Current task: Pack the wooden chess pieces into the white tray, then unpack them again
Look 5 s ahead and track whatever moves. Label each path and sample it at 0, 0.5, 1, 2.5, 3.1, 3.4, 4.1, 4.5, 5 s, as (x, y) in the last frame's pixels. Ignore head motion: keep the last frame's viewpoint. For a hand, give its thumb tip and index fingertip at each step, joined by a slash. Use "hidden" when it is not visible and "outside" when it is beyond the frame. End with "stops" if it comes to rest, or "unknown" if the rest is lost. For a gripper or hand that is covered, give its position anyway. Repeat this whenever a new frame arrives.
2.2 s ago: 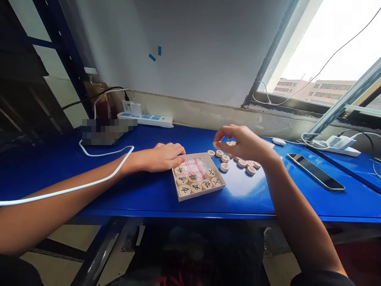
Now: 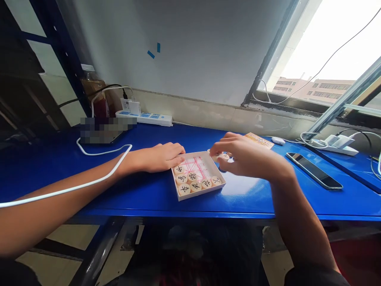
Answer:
white square tray: (197, 175) (197, 175) (197, 176) (175, 161) (189, 170) stops
round wooden chess piece: (206, 184) (206, 184) (206, 184) (177, 156) stops
round wooden chess piece: (215, 180) (215, 180) (215, 180) (215, 180) (215, 180) (203, 170) (200, 160) hidden hidden
round wooden chess piece: (195, 187) (195, 187) (195, 187) (195, 187) (195, 187) (195, 187) (195, 187) (185, 179) (195, 170)
left hand: (186, 160)/(185, 158) (185, 159)/(184, 158) (186, 160)/(184, 160) (164, 149)/(170, 148) (185, 155)/(189, 150) stops
right hand: (222, 161)/(215, 162) (243, 150)/(241, 139) (208, 181)/(205, 170) (201, 153)/(199, 145) (201, 157)/(195, 145) (200, 173)/(195, 168) (198, 162)/(199, 160) (189, 179)/(185, 181) (190, 180)/(199, 178)

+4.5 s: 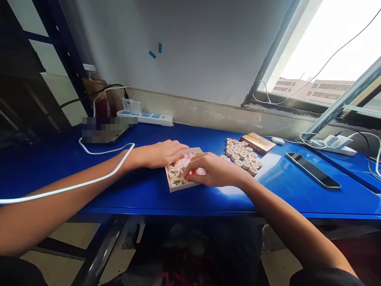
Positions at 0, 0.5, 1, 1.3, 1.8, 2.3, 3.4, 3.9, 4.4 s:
round wooden chess piece: (186, 178) (195, 169) (219, 142) (213, 145) stops
round wooden chess piece: (183, 169) (183, 169) (183, 169) (183, 169) (186, 167) (225, 130) (221, 148) stops
round wooden chess piece: (172, 165) (172, 165) (172, 165) (172, 165) (172, 165) (172, 165) (178, 163) (175, 162) (192, 144)
left hand: (185, 155)/(189, 150) (184, 156)/(189, 150) (184, 155)/(189, 150) (185, 155)/(188, 150) (185, 156)/(186, 155) (185, 155)/(189, 151) (183, 147)/(182, 138) (183, 148)/(182, 142) (182, 149)/(183, 144)
right hand: (190, 178)/(186, 180) (191, 179)/(200, 177) (217, 137)/(220, 138) (187, 169)/(186, 165) (185, 170)/(187, 171) (225, 131)/(224, 131) (186, 168)/(180, 168) (182, 168)/(173, 166) (196, 146)/(190, 146)

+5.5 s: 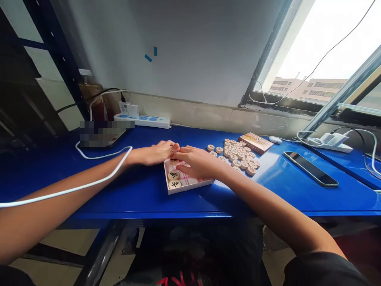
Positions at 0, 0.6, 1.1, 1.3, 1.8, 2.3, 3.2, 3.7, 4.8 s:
round wooden chess piece: (175, 161) (196, 143) (215, 127) (220, 126) (223, 135) hidden hidden hidden hidden
round wooden chess piece: (173, 176) (173, 176) (173, 176) (173, 176) (173, 176) (173, 176) (210, 142) hidden hidden
round wooden chess piece: (174, 184) (174, 184) (174, 184) (174, 184) (174, 184) (174, 184) (174, 184) (174, 184) (188, 171)
left hand: (180, 144)/(179, 154) (182, 147)/(180, 153) (183, 151)/(183, 154) stops
right hand: (178, 167)/(171, 161) (179, 164)/(179, 163) (217, 130)/(213, 126) (221, 130)/(217, 126) (224, 137)/(219, 134) (202, 149)/(197, 148) (212, 144)/(209, 142) (216, 152)/(213, 147) (190, 173)/(185, 170)

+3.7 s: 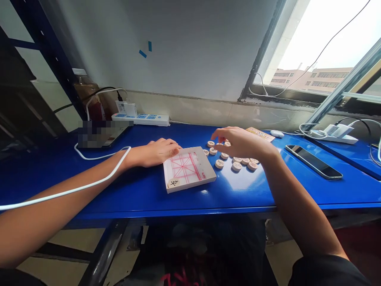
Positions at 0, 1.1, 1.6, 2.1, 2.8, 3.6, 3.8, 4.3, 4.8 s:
white square tray: (189, 169) (190, 171) (178, 171) stops
folded red-lined chessboard sheet: (185, 168) (185, 168) (185, 168) (185, 168) (185, 168) (177, 172) stops
round wooden chess piece: (173, 184) (187, 168) (220, 146) (219, 155) (214, 155) (214, 155) (214, 155) hidden hidden
left hand: (180, 150)/(183, 151) (181, 151)/(184, 154) (171, 151)/(173, 148) (180, 151)/(183, 148) (184, 159)/(188, 158) (179, 159)/(180, 162) (180, 159)/(179, 162) (179, 156)/(180, 152) (176, 159)/(179, 159)
right hand: (215, 148)/(212, 143) (189, 170)/(184, 167) (221, 144)/(219, 142) (221, 157)/(223, 155) (221, 156)/(227, 160) (221, 154)/(221, 157) (216, 150)/(215, 151) (201, 153)/(198, 152) (209, 144)/(202, 146)

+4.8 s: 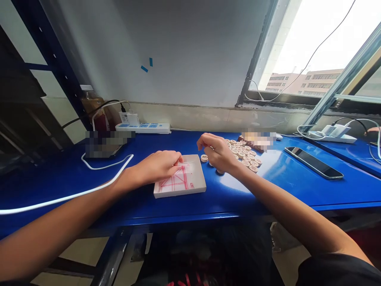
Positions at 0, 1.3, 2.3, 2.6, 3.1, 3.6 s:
folded red-lined chessboard sheet: (176, 178) (177, 175) (181, 158) (178, 152) (185, 145) (187, 140)
left hand: (177, 165)/(180, 165) (180, 162)/(182, 164) (179, 143)/(180, 132) (182, 141)/(179, 128) (188, 147)/(187, 140) (185, 146)/(187, 141)
right hand: (208, 149)/(202, 151) (192, 164)/(186, 166) (188, 153)/(190, 159) (189, 151)/(190, 156) (192, 148)/(192, 152) (194, 147)/(196, 152)

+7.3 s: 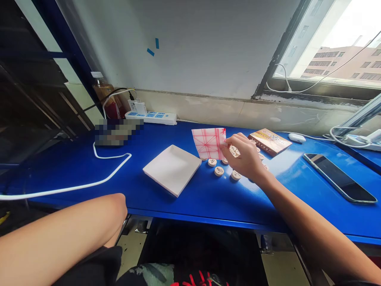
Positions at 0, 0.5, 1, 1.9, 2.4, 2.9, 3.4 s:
folded red-lined chessboard sheet: (210, 144) (208, 143) (210, 140) (203, 151) (208, 145) (201, 147) (196, 158)
right hand: (224, 146)/(227, 152) (224, 146)/(226, 152) (225, 143)/(227, 151) (213, 144)/(206, 148) (218, 144)/(214, 149) (218, 152)/(212, 145) (212, 145)/(208, 143)

